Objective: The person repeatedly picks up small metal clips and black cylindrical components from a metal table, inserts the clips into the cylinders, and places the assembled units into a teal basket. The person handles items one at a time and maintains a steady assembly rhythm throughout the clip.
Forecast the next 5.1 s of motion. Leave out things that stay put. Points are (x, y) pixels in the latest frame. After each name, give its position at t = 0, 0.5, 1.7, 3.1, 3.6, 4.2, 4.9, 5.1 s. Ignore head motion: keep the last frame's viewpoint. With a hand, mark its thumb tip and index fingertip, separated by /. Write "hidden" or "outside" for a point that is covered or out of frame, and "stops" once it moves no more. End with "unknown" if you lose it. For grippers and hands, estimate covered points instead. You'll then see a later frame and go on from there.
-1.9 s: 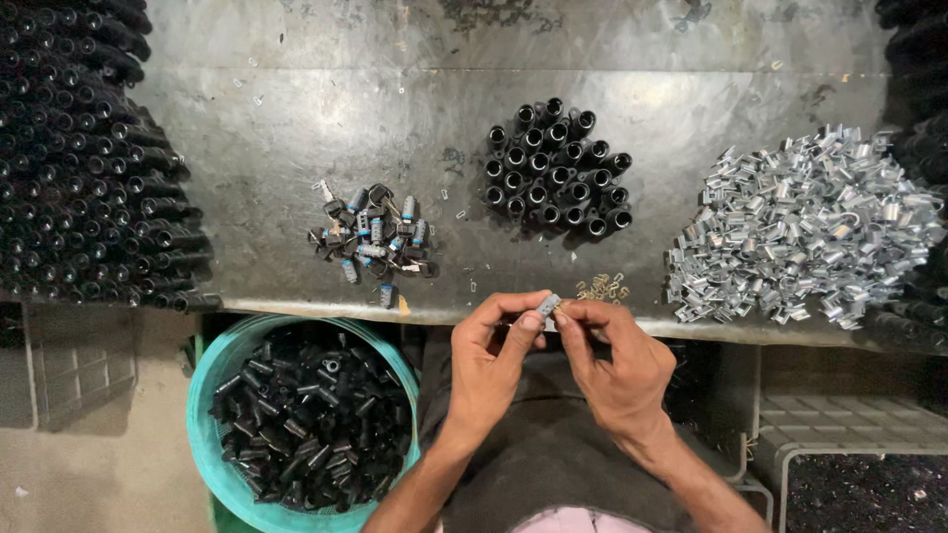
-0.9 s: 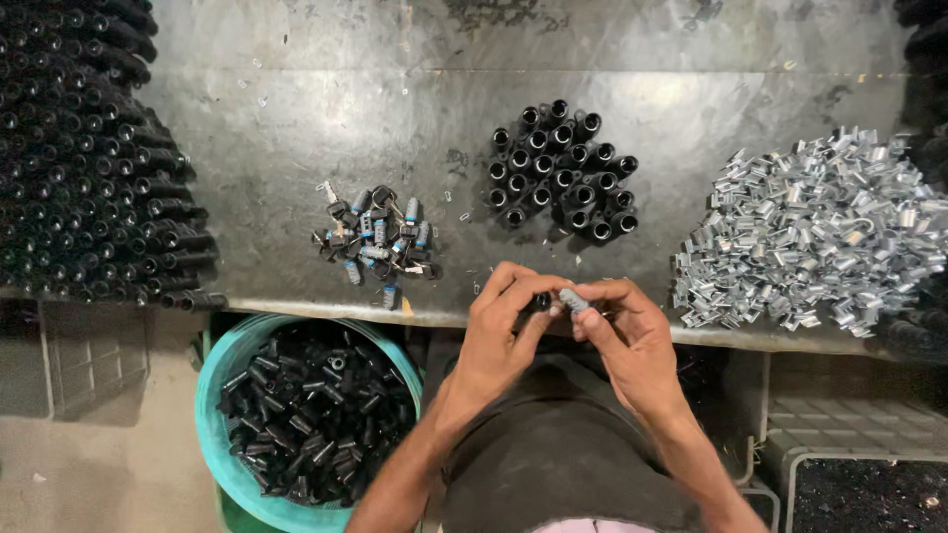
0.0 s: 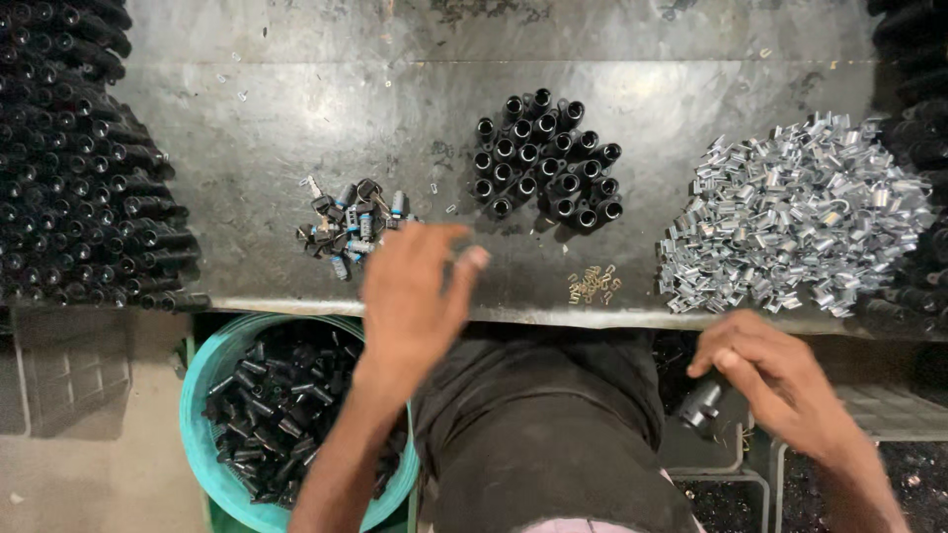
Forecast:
grey lock cylinder with keys: hidden (382, 227) (536, 307) hidden hidden hidden hidden hidden
grey lock cylinder with keys: hidden hidden hidden hidden hidden (522, 303) (553, 306) (555, 302)
black tubular lock housing: (502, 209) (502, 209) (502, 209) (623, 335) hidden hidden hidden hidden
left hand: (475, 258)/(459, 237) (377, 221)/(394, 218) (524, 319)/(532, 298) (588, 363)/(599, 296) (434, 240)/(419, 234) (505, 307)/(520, 296) (539, 314)/(548, 313) (538, 310)/(546, 307)
right hand: (704, 359)/(689, 360) (578, 328)/(567, 305) (554, 315)/(562, 300) (599, 348)/(603, 319) (554, 319)/(566, 275) (558, 314)/(552, 299) (565, 307)/(575, 297) (573, 303)/(584, 295)

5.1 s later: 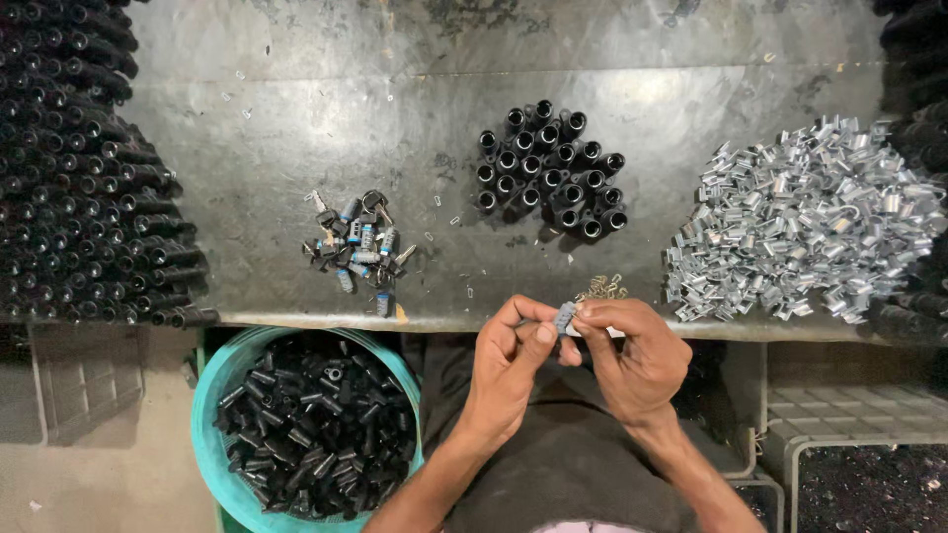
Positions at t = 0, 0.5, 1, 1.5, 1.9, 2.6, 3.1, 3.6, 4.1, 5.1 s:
grey lock cylinder with keys: (564, 317) (611, 298) (533, 300) hidden hidden hidden hidden hidden hidden hidden
grey lock cylinder with keys: hidden hidden hidden hidden hidden (557, 317) (598, 319) (617, 295) hidden hidden
black tubular lock housing: (486, 200) (486, 200) (514, 301) (580, 319) hidden hidden hidden hidden hidden hidden
black tubular lock housing: (591, 230) (591, 230) (591, 230) (591, 230) (591, 230) (591, 230) (591, 230) (585, 302) (551, 326) hidden
left hand: (547, 326)/(556, 322) (515, 243)/(490, 227) (521, 301)/(539, 276) (566, 340)/(586, 277) (407, 248)/(391, 240) (541, 325)/(551, 313) (587, 331)/(581, 318) (594, 306)/(573, 300) (548, 330)/(571, 308) (392, 239)/(392, 222)
right hand: (583, 317)/(593, 310) (623, 301)/(591, 293) (543, 312)/(537, 289) (567, 322)/(572, 302) (587, 359)/(587, 320) (577, 324)/(585, 313) (610, 322)/(593, 304) (637, 316)/(612, 285) (573, 340)/(579, 322) (579, 344)/(578, 304)

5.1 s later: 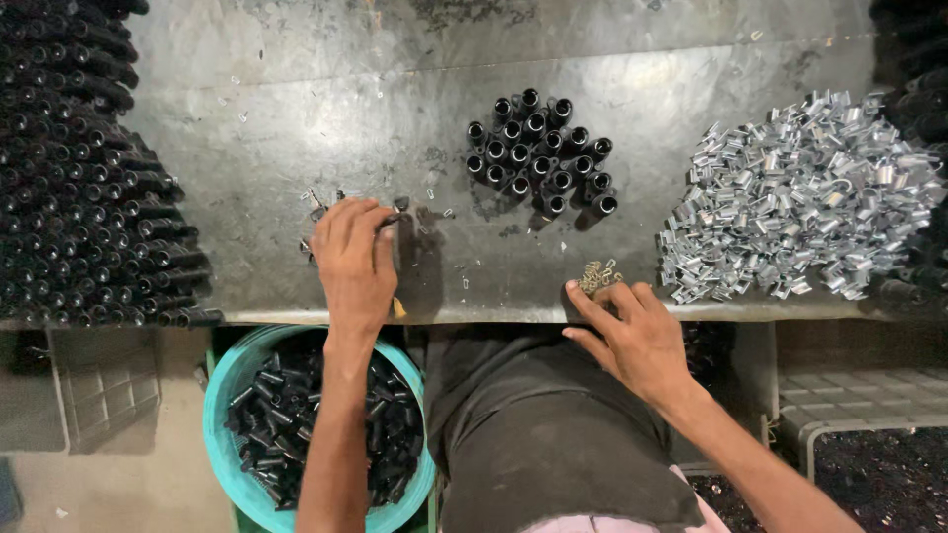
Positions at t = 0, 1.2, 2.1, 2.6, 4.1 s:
grey lock cylinder with keys: (391, 216) (540, 293) (618, 279) hidden hidden
black tubular lock housing: (555, 206) (555, 206) (547, 210) (556, 299) (603, 364)
left hand: (387, 233)/(385, 216) (525, 297)/(538, 288) (564, 217)/(554, 209) (549, 295)/(570, 272) (611, 390)/(576, 341)
right hand: (576, 332)/(573, 292) (570, 301)/(567, 284) (627, 274)/(607, 262) (572, 311)/(574, 291) (611, 344)/(607, 348)

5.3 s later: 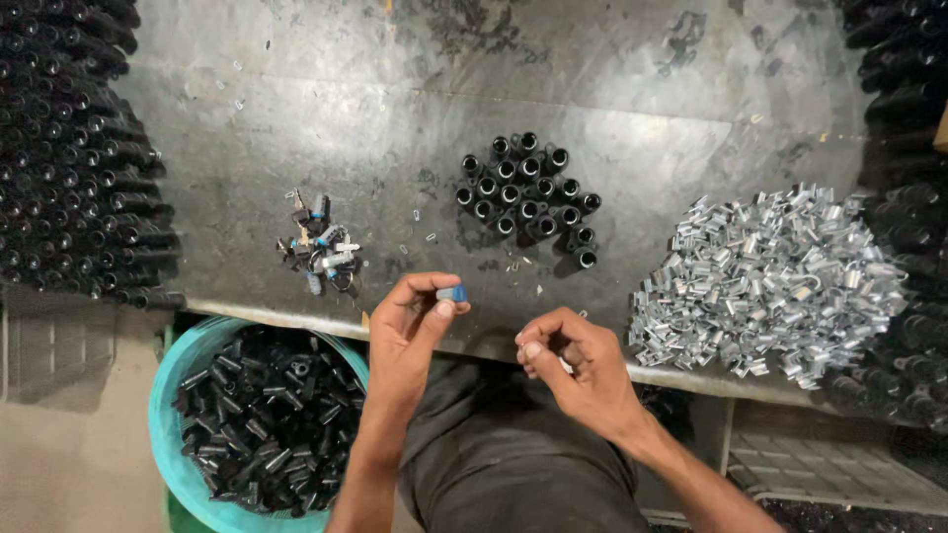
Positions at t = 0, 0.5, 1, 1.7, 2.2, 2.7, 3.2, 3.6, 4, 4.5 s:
grey lock cylinder with keys: hidden hidden hidden (416, 304) (483, 338) (505, 354) (530, 366) (553, 330) (513, 336) hidden
black tubular lock housing: (505, 225) (505, 225) (505, 225) (505, 225) (505, 225) (505, 225) (505, 225) (493, 237) (475, 335) (494, 352)
right hand: (532, 350)/(528, 346) (534, 392)/(532, 382) (551, 400)/(539, 394) (473, 334)/(478, 326) (494, 343)/(502, 334) (531, 365)/(534, 357) (539, 369)/(522, 353) (561, 335)/(544, 313) (524, 351)/(518, 333) (504, 360)/(521, 357)

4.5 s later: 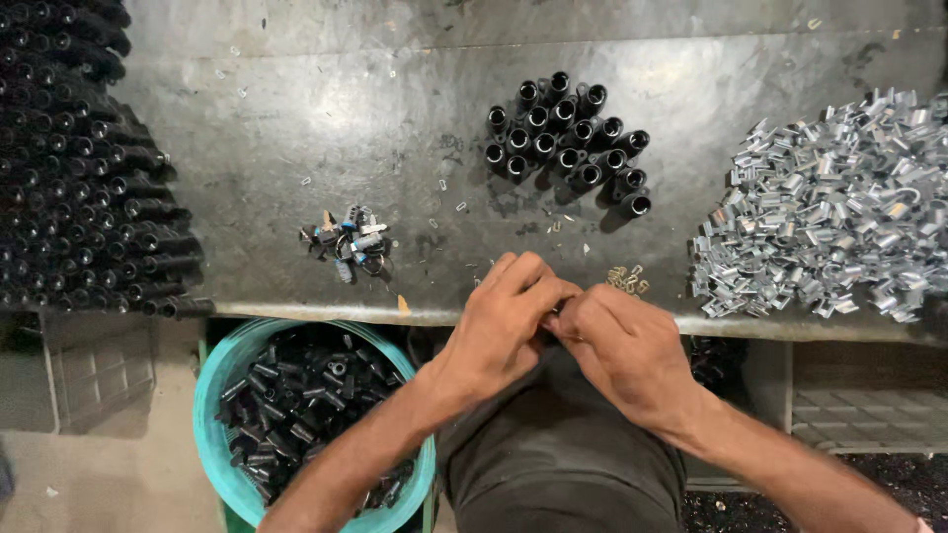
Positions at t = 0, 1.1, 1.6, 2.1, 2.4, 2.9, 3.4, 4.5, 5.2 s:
grey and blue lock cylinder: hidden (300, 230) (398, 120) hidden hidden hidden hidden hidden hidden
grey lock cylinder with keys: hidden hidden hidden hidden (530, 276) (550, 299) (566, 294) (586, 319) (585, 290)
black tubular lock housing: (515, 166) (515, 166) (515, 166) (515, 166) (515, 166) (515, 166) (515, 166) (515, 166) (543, 289)
left hand: (537, 320)/(567, 288) (316, 232)/(323, 228) (428, 112)/(407, 104) outside (507, 272)/(542, 246) (534, 310)/(544, 293) (552, 310)/(558, 297) (574, 329)/(575, 317) (542, 292)/(542, 262)
right hand: (562, 324)/(583, 317) (563, 337)/(558, 277) (595, 336)/(599, 328) (577, 347)/(568, 337) (585, 311)/(592, 302) (567, 303)/(585, 300) (578, 307)/(593, 299) (592, 325)/(594, 296) (597, 307)/(586, 281)

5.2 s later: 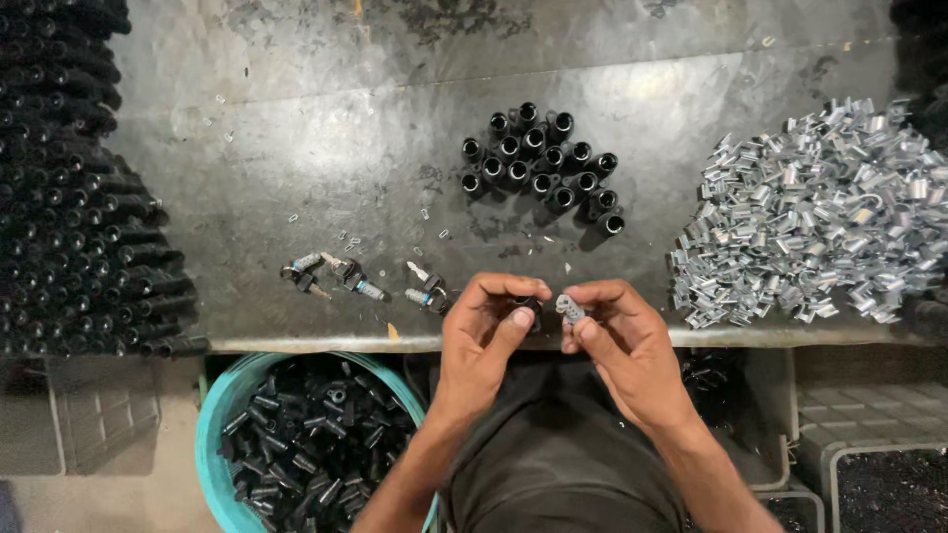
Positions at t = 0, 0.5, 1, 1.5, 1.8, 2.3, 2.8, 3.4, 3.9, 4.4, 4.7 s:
grey lock cylinder with keys: (419, 296) (419, 296) (419, 296) (413, 297) (402, 323) (516, 343) (527, 339) (578, 311) (536, 319) hidden hidden
black tubular lock housing: (527, 311) (525, 349) (614, 383) hidden hidden hidden hidden hidden hidden hidden hidden
black tubular lock housing: (470, 184) (470, 184) (470, 184) (470, 184) (470, 184) (470, 184) (470, 184) (471, 202) (480, 327) (503, 354) (500, 358)
left hand: (527, 315)/(525, 285) (518, 346)/(542, 322) (589, 393)/(602, 331) (412, 308)/(410, 285) (406, 314)/(423, 310) (504, 349)/(525, 328) (518, 358)/(523, 338) (486, 208)/(465, 190) (501, 327)/(507, 287) (495, 349)/(507, 328) (482, 352)/(507, 313)
right hand: (582, 326)/(571, 301) (545, 360)/(542, 337) (590, 387)/(593, 360) (579, 364)/(585, 312) (587, 354)/(582, 323) (561, 349)/(562, 332) (540, 346)/(551, 333) (585, 312)/(560, 289) (557, 333)/(552, 316) (510, 360)/(527, 340) (511, 360)/(513, 349)

